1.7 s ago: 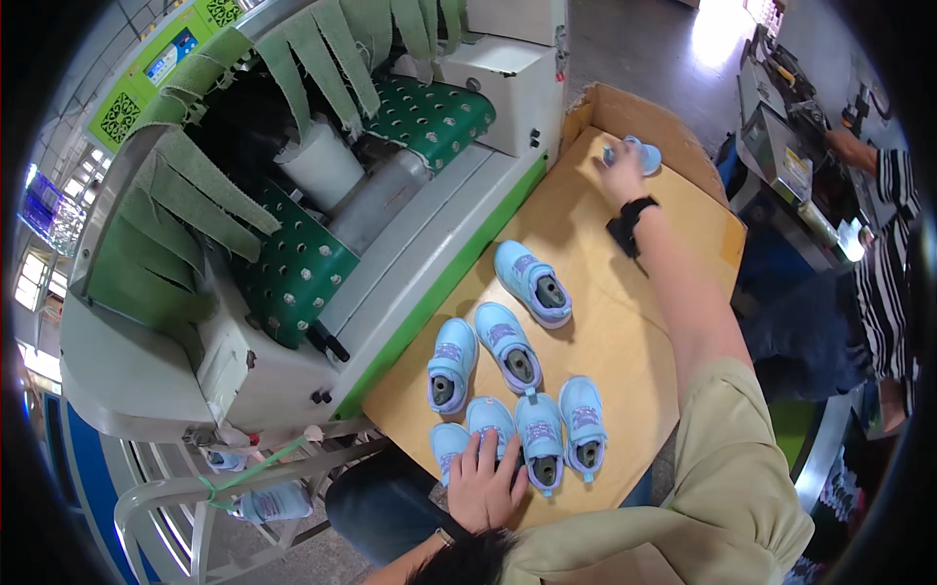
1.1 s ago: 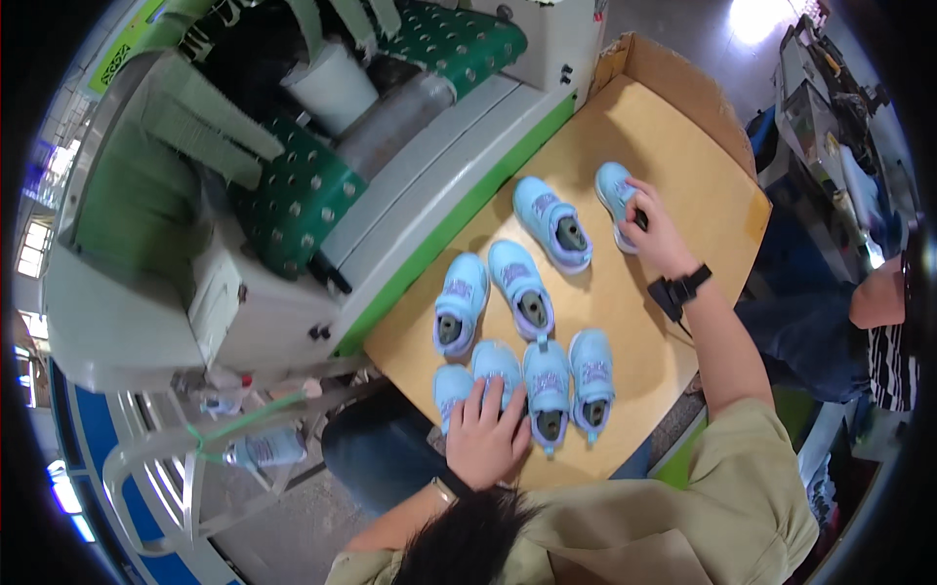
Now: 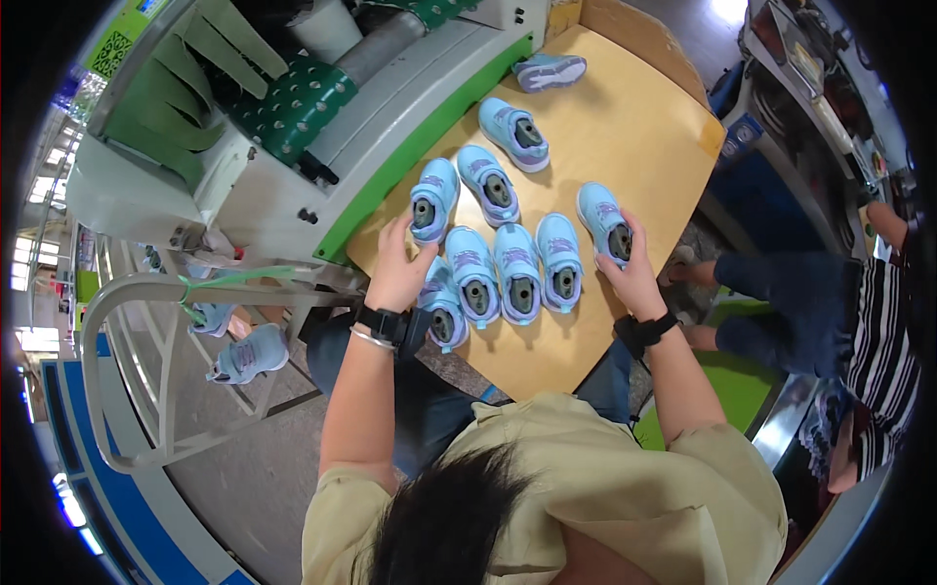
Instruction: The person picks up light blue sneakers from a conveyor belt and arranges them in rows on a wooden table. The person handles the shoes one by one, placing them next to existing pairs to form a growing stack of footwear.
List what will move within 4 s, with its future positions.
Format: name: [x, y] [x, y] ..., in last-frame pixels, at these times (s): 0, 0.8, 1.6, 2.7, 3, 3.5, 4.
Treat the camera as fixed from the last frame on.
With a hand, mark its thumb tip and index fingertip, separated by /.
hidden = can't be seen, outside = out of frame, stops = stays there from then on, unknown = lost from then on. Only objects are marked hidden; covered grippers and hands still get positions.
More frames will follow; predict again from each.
light blue sneaker: [605, 225] [596, 244] [596, 244] outside outside stops
light blue sneaker: [549, 72] [549, 72] [545, 192] [284, 48] stops
light blue sneaker: hidden hidden hidden [696, 116] [676, 109] [628, 223] [630, 196]
left hand: [433, 245]/[409, 213] [428, 311]/[416, 294] [479, 173]/[484, 134] [504, 306]/[484, 252] [496, 310]/[480, 267] [488, 303]/[476, 260] [492, 298]/[473, 250]
right hand: [604, 258]/[623, 213] [586, 146]/[590, 111] [578, 226]/[585, 166] outside [623, 92]/[662, 76] [681, 238]/[690, 205] [614, 207]/[653, 190]

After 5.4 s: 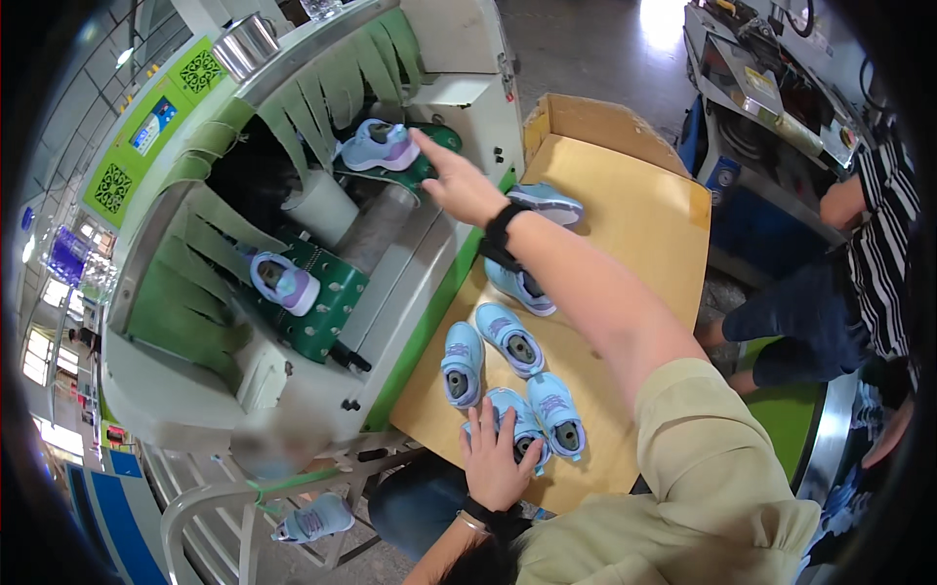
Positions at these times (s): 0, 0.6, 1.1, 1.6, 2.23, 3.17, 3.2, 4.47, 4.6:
light blue sneaker: [520, 285] [520, 285] [520, 285] [516, 271] [637, 238] [669, 382] [665, 380] hidden hidden
light blue sneaker: [545, 205] [594, 265] [595, 259] [596, 247] [596, 247] [634, 418] [634, 415] hidden hidden
left hand: [540, 443]/[511, 410] [539, 440]/[514, 411] [534, 439]/[512, 410] [535, 437]/[513, 410] [536, 437]/[514, 410] [522, 420]/[500, 394] [521, 419]/[499, 393] [502, 396]/[484, 367] [494, 391]/[477, 364]
right hand: [422, 184]/[415, 135] [650, 257]/[626, 233] [577, 262]/[605, 235] [518, 293]/[514, 255] [611, 245]/[617, 230] [624, 442]/[640, 397] [623, 441]/[639, 397] unknown

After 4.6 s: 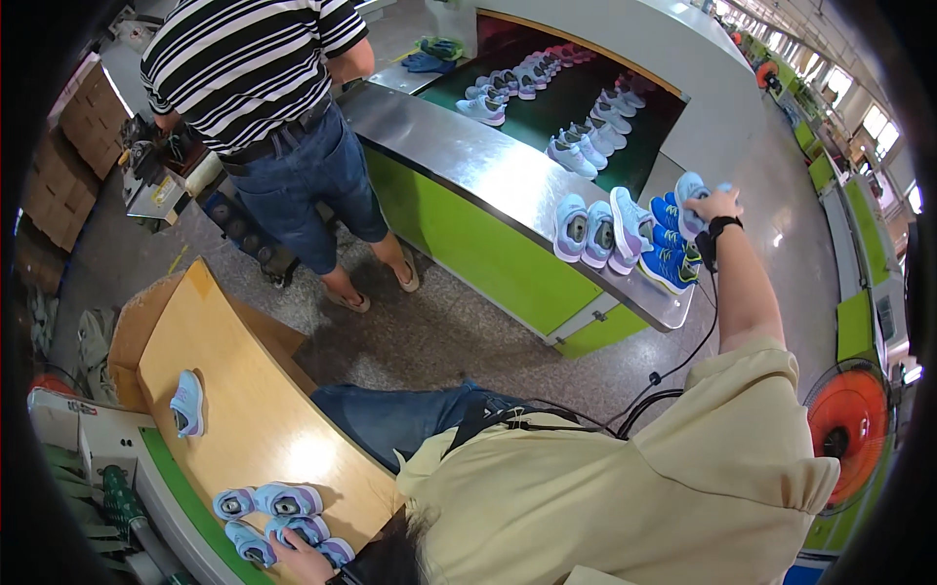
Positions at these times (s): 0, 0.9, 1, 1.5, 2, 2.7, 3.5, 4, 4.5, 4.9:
light blue sneaker: [723, 200] [680, 227] [686, 225] [674, 229] stops
light blue sneaker: [691, 203] [652, 232] [658, 234] [646, 229] stops
light blue sneaker: [187, 404] [187, 404] [187, 404] [187, 404] [187, 404] [187, 404] [187, 404] [247, 441] [109, 513] [115, 533]
light blue sneaker: hidden [158, 374] [158, 374] [158, 374] [158, 374] [155, 375] [222, 520] outside hidden hidden
left hand: [285, 531]/[267, 532] [283, 533]/[270, 537] [285, 530]/[271, 533] [290, 531]/[275, 534] [329, 542]/[305, 550] [339, 537]/[312, 543] [228, 571]/[227, 545] unknown
right hand: [689, 208]/[713, 197] [665, 235]/[686, 211] [677, 223]/[698, 207] [465, 233]/[451, 223] [239, 381]/[222, 374] [159, 371]/[144, 352] [230, 483]/[201, 490] [265, 445]/[230, 429] [120, 516]/[97, 507] [158, 411]/[154, 397]

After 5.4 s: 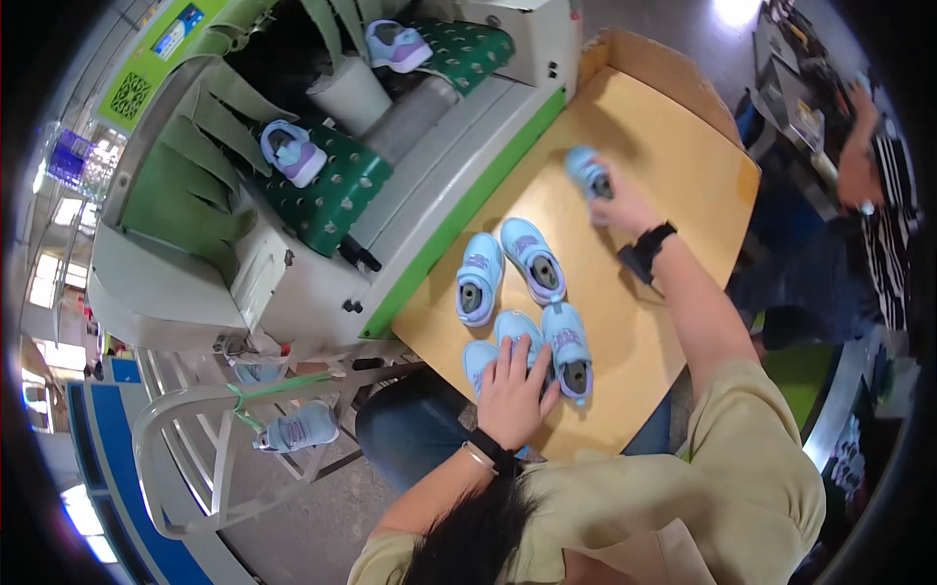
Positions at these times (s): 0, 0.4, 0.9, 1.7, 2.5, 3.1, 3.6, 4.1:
light blue sneaker: [591, 177] [573, 249] stops
light blue sneaker: hidden hidden hidden [626, 175] [601, 150] [627, 182] [612, 329] [612, 328]
left hand: [555, 384]/[547, 347] [533, 360]/[526, 322] [529, 350]/[518, 313] [531, 353]/[521, 317] [561, 378]/[553, 340] stops
right hand: [593, 207]/[592, 167] [601, 375]/[610, 323] unknown

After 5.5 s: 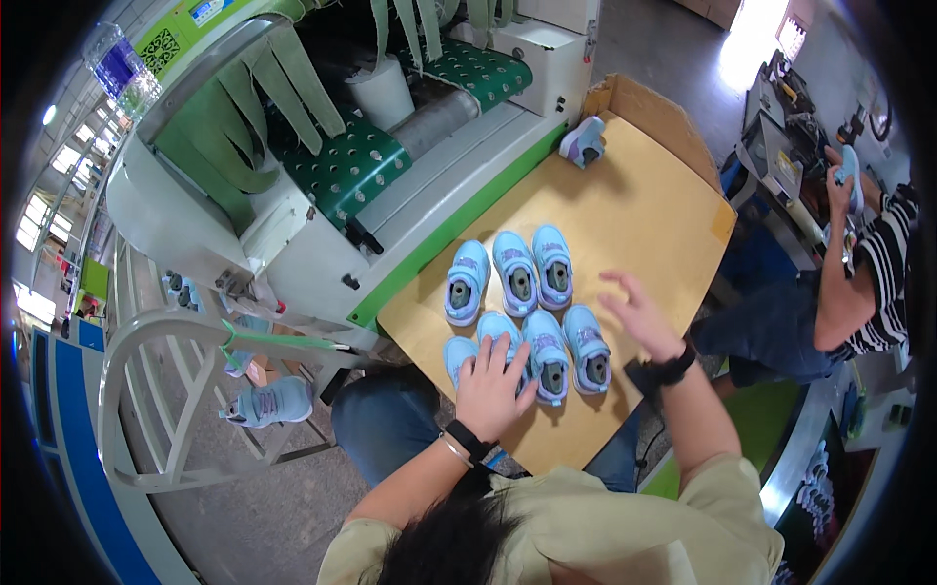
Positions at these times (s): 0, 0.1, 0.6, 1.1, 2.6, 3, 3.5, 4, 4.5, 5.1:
light blue sneaker: [552, 266] [552, 266] [552, 266] [552, 266] [573, 240] [462, 51] [446, 53] [446, 53] [446, 53] hidden
light blue sneaker: [586, 348] [586, 348] [586, 348] [586, 348] [586, 348] [586, 348] [586, 348] [586, 348] [613, 304] [435, 54]
light blue sneaker: [583, 142] [583, 142] [583, 140] [628, 236] [334, 130] [334, 130] [334, 130] [334, 130] [334, 130] hidden
light blue sneaker: hidden hidden hidden hidden [584, 173] [589, 210] [592, 242] [502, 304] [363, 146] [317, 132]
left hand: [532, 383]/[525, 345] [530, 385]/[522, 348] [536, 388]/[528, 352] [531, 380]/[524, 346] [440, 199]/[375, 157] [531, 376]/[514, 336] [528, 368]/[509, 327] [481, 293]/[479, 253] [409, 146]/[329, 129] [528, 410]/[522, 362]
right hand: [602, 300]/[603, 278] [593, 239]/[596, 219] [567, 156]/[581, 141] [636, 261]/[641, 226] [568, 257]/[566, 210] [487, 88]/[486, 42] [617, 262]/[615, 232] [592, 342]/[601, 297] [612, 329]/[637, 284] [492, 123]/[504, 75]

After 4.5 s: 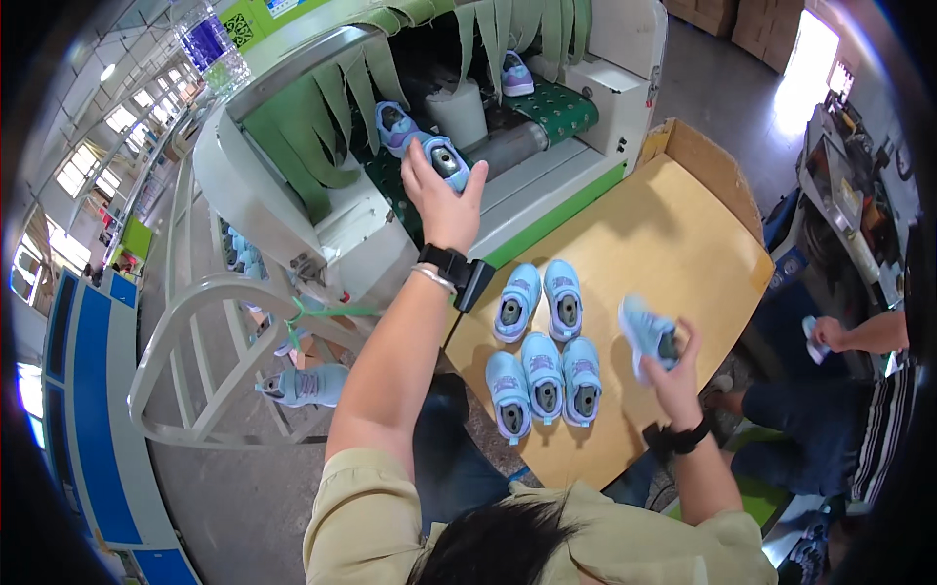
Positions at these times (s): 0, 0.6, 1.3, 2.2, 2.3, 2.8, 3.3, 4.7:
light blue sneaker: [649, 338] [519, 90] [519, 90] [519, 90] [519, 90] [519, 90] hidden hidden
light blue sneaker: [442, 162] [409, 144] [409, 144] [409, 144] [409, 144] [409, 144] hidden hidden
light blue sneaker: hidden [565, 248] [565, 248] [611, 362] [610, 361] [611, 361] [608, 375] [608, 375]
light blue sneaker: hidden hidden hidden hidden hidden [659, 212] [659, 212] [605, 296]
left hand: [482, 168]/[409, 141] [555, 428]/[558, 383] [556, 413]/[559, 372] [559, 409]/[563, 370] [558, 410]/[561, 369] [553, 417]/[558, 372] [554, 419]/[557, 380] [589, 349]/[548, 291]
right hand: [645, 361]/[673, 322] [556, 156]/[571, 111] [725, 339]/[733, 320] [603, 380]/[626, 351] [603, 380]/[626, 350] [602, 383]/[626, 351] [625, 293]/[633, 267] [605, 352]/[640, 289]

